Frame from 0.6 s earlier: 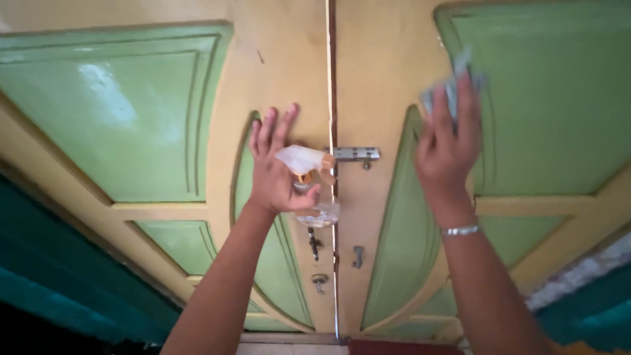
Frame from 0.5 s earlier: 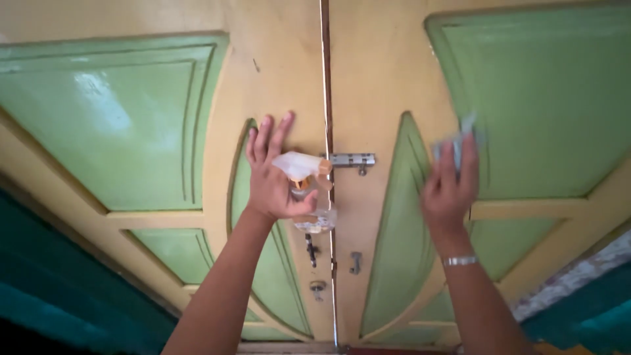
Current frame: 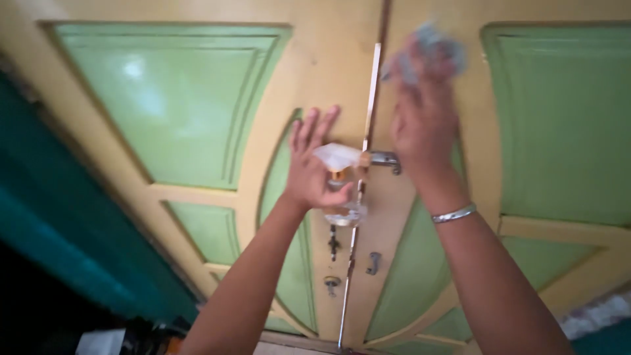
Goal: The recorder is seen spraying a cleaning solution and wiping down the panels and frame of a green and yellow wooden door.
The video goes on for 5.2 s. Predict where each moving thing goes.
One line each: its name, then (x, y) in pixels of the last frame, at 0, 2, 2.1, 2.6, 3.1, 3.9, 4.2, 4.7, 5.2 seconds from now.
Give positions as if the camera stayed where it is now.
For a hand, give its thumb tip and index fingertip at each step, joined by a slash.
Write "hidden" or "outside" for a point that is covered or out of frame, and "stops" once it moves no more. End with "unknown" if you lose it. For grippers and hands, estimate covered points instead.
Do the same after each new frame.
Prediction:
clear spray bottle with white trigger head: (341, 183) (293, 192) (285, 189) (180, 189) (187, 188) (189, 252) (159, 228) (113, 214) (109, 190)
light blue-grey cleaning cloth: (428, 54) (286, 180) (277, 175) (240, 167) (250, 167) (272, 144) (241, 187) (211, 176) (140, 94)
left hand: (352, 183)/(351, 154) (191, 276)/(153, 128) (203, 270)/(166, 146) (180, 162)/(195, 153) (190, 174)/(194, 156) (200, 253)/(203, 236) (170, 228)/(171, 213) (127, 214)/(126, 198) (119, 186)/(122, 166)
right hand: (407, 94)/(400, 56) (282, 199)/(293, 180) (276, 201)/(289, 183) (241, 175)/(253, 155) (246, 190)/(249, 157) (239, 175)/(255, 147) (212, 212)/(225, 186) (194, 195)/(196, 176) (143, 136)/(131, 100)

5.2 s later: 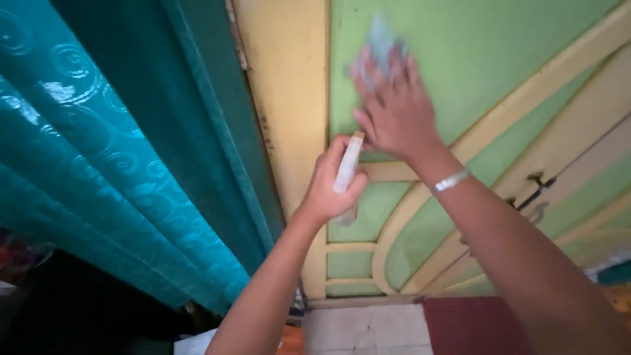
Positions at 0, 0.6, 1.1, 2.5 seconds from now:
clear spray bottle with white trigger head: (347, 177) (364, 183) (367, 187) (374, 188)
light blue-grey cleaning cloth: (378, 54) (429, 107) (505, 95) outside
left hand: (362, 172)/(363, 148) (373, 172)/(379, 148) (373, 173)/(381, 154) (376, 173)/(382, 160)
right hand: (362, 109)/(368, 63) (426, 150)/(420, 112) (442, 143)/(488, 92) (506, 62)/(600, 9)

